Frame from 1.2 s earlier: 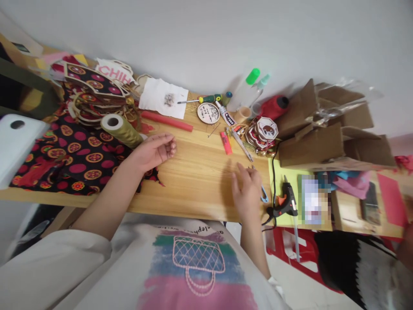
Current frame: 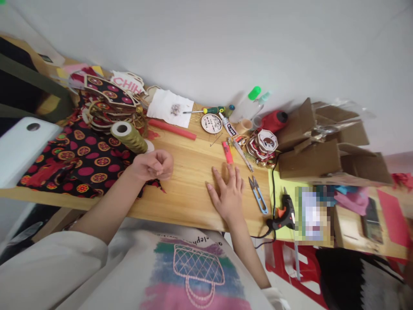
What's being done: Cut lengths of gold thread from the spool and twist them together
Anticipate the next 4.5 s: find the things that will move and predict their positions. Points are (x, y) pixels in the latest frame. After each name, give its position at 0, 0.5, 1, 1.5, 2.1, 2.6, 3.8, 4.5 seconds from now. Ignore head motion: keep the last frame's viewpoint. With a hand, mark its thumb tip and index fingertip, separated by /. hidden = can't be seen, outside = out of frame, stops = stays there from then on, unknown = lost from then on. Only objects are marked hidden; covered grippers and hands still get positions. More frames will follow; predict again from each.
left hand: (162, 170)/(156, 175) (171, 171)/(162, 175) (174, 167)/(165, 172) (173, 165)/(166, 170) (172, 159)/(165, 165) stops
right hand: (209, 185)/(213, 170) (218, 181)/(222, 170) (226, 181)/(229, 170) (220, 181)/(224, 170) stops

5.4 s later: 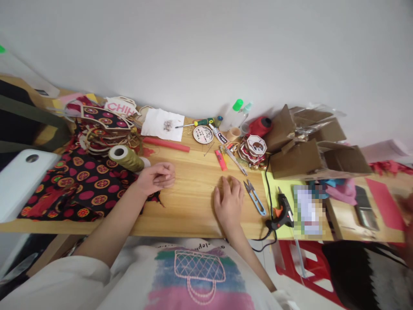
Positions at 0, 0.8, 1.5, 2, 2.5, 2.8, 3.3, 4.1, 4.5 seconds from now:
right hand: (219, 189)/(222, 178) (220, 190)/(220, 181) (220, 189)/(220, 178) (220, 189)/(219, 181) (222, 190)/(223, 183) (222, 189)/(223, 191) (225, 189)/(222, 190) (237, 176)/(233, 182) (172, 122)/(167, 121)

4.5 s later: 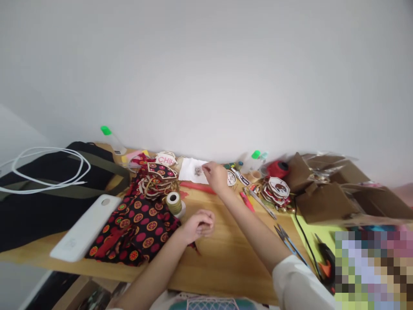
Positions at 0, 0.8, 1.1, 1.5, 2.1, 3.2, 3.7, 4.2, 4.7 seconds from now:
blue-handled thread snips: (290, 245) (290, 245) (290, 245) (290, 245) (290, 242) (268, 257) (270, 256) (276, 244) (280, 246)
left hand: (212, 225)/(210, 228) (220, 221)/(219, 227) (223, 223)/(220, 230) (215, 221)/(205, 224) (205, 211)/(198, 217) (197, 220)/(199, 217) (208, 215)/(208, 217) (209, 210)/(208, 215) (211, 216)/(211, 216)
right hand: (206, 170)/(201, 169) (219, 208)/(208, 214) (228, 236)/(223, 224) (283, 238)/(265, 227) (296, 253)/(289, 238) (263, 256)/(264, 268) (263, 255)/(256, 253) (267, 247)/(266, 255) (269, 244)/(272, 254)

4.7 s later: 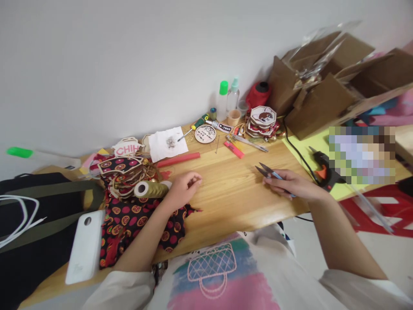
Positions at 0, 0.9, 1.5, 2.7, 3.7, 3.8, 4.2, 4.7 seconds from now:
blue-handled thread snips: (274, 177) (279, 171) (273, 169) (227, 187) (234, 183) (229, 186) (216, 200) (214, 197)
right hand: (264, 181)/(269, 186) (269, 172)/(269, 177) (260, 175)/(256, 171) (230, 191)/(232, 175) (234, 187)/(230, 197) (232, 186)/(227, 198) (210, 184)/(211, 199) (208, 182)/(210, 195)

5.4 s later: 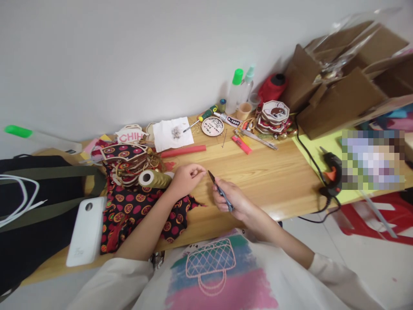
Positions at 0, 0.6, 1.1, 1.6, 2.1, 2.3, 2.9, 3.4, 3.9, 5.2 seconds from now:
blue-handled thread snips: (221, 191) (221, 188) (230, 175) (239, 170) (274, 163) (272, 163) (269, 163) (270, 163) (272, 162) hidden
left hand: (204, 173)/(204, 175) (204, 173)/(204, 175) (211, 177)/(211, 180) (209, 176)/(210, 178) (206, 175)/(207, 177) (206, 175)/(207, 178) (203, 176)/(205, 178) (202, 177)/(204, 179) stops
right hand: (213, 175)/(216, 189) (217, 174)/(216, 188) (219, 173)/(218, 178) (226, 171)/(229, 178) (265, 168)/(266, 170) stops

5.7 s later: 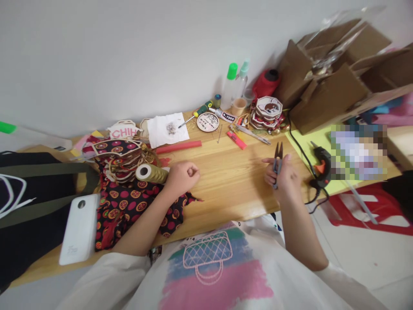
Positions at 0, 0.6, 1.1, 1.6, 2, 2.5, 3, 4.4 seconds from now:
blue-handled thread snips: (277, 165) (218, 195) (215, 189) (213, 189) (213, 188) (213, 188) (215, 189) (222, 183)
right hand: (287, 152)/(265, 163) (211, 182)/(211, 196) (208, 174)/(209, 189) (205, 174)/(208, 188) (206, 174)/(208, 188) (205, 175)/(209, 189) (208, 177)/(212, 191) (213, 195)/(216, 193)

